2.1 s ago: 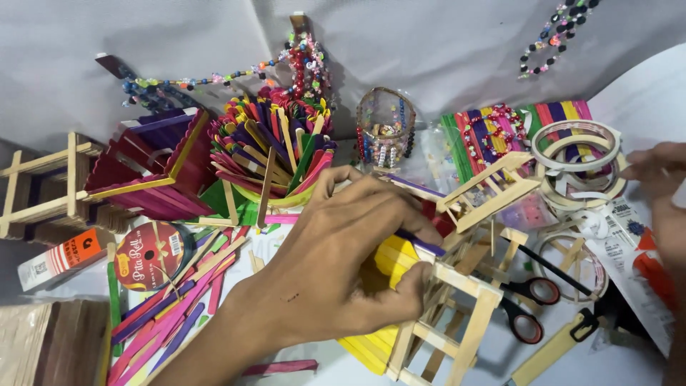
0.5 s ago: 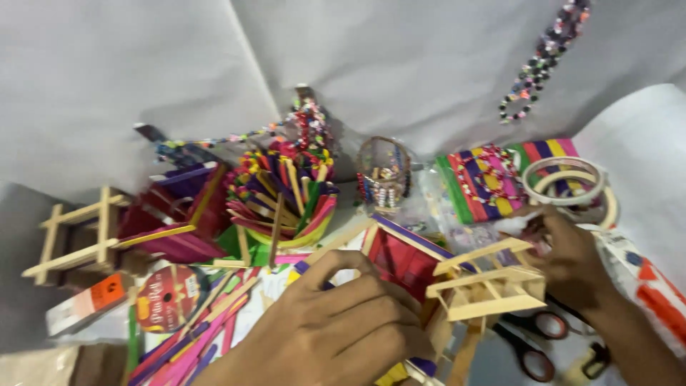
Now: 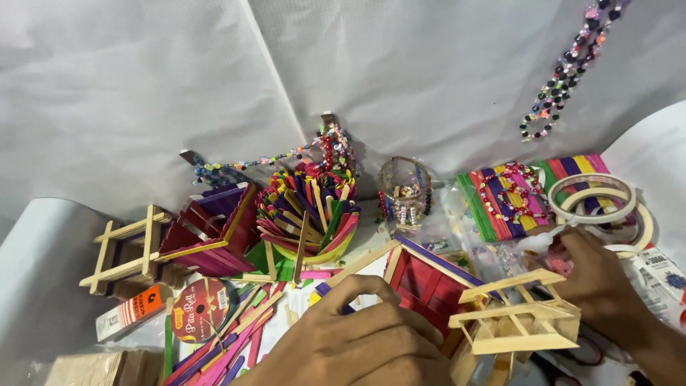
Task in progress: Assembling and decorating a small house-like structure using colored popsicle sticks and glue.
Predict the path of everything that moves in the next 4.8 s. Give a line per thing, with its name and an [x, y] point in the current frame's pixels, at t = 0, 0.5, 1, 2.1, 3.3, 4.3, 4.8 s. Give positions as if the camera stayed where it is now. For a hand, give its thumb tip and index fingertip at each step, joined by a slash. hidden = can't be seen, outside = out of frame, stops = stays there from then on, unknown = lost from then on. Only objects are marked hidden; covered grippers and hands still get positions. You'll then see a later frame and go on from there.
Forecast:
popsicle stick house with stairs: [439, 316] [444, 319] [435, 301] [407, 314] [418, 313] [440, 264] [452, 265]
left hand: [420, 356]/[434, 351] [424, 363]/[438, 368] [445, 334]/[444, 357] [451, 349]/[438, 368] [350, 376]/[368, 345] [414, 361]/[412, 357] [399, 371]/[404, 359]
right hand: [525, 271]/[547, 258] [531, 272]/[543, 227] outside [493, 345]/[477, 344] outside/[506, 351] [512, 360]/[537, 328] [507, 369]/[534, 355]

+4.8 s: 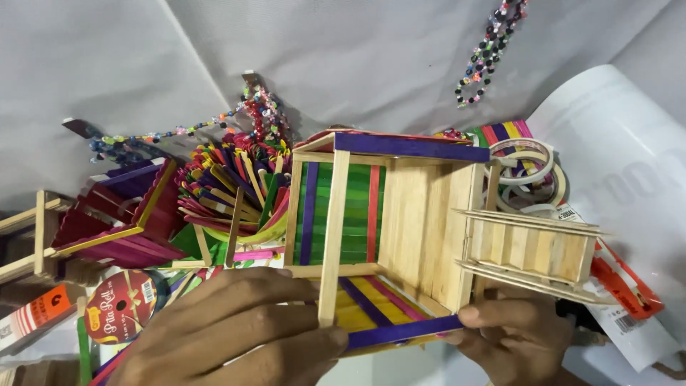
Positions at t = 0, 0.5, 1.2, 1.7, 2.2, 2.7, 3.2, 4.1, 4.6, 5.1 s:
popsicle stick house with stairs: [394, 238] [395, 240] [394, 238] [405, 235] [409, 227] [416, 224] [422, 222] [411, 226] [400, 223] [364, 244]
left hand: [335, 361]/[343, 345] [332, 355]/[336, 341] [313, 359]/[307, 337] [308, 330]/[292, 325] [285, 311]/[268, 292] [309, 305]/[304, 307] [309, 290]/[309, 300] [304, 292]/[305, 302] [294, 281]/[294, 292] [234, 259]/[239, 274]
right hand: [449, 333]/[472, 317] [456, 331]/[472, 325] [455, 319]/[470, 318] [460, 318]/[451, 331] [451, 324]/[449, 334] [451, 323]/[457, 320] [439, 320]/[444, 322] [451, 318]/[448, 323] [435, 339]/[428, 336] [423, 338]/[459, 323]

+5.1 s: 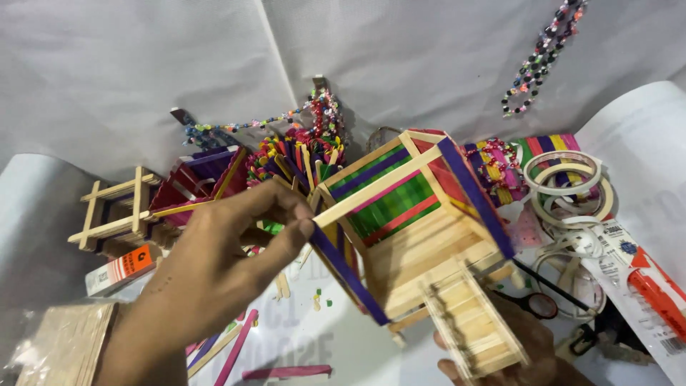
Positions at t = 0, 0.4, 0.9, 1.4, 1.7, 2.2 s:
popsicle stick house with stairs: [407, 231] [379, 264] [371, 294] [362, 299] [351, 277] [356, 275]
left hand: [306, 222]/[306, 237] [291, 251]/[286, 266] [290, 358]/[299, 346] outside [323, 366]/[315, 360] [330, 360]/[321, 358]
right hand: [454, 331]/[491, 317] [526, 342]/[515, 355] [501, 296]/[479, 282] [456, 302]/[428, 259] [442, 304]/[413, 262] [423, 369]/[411, 267]

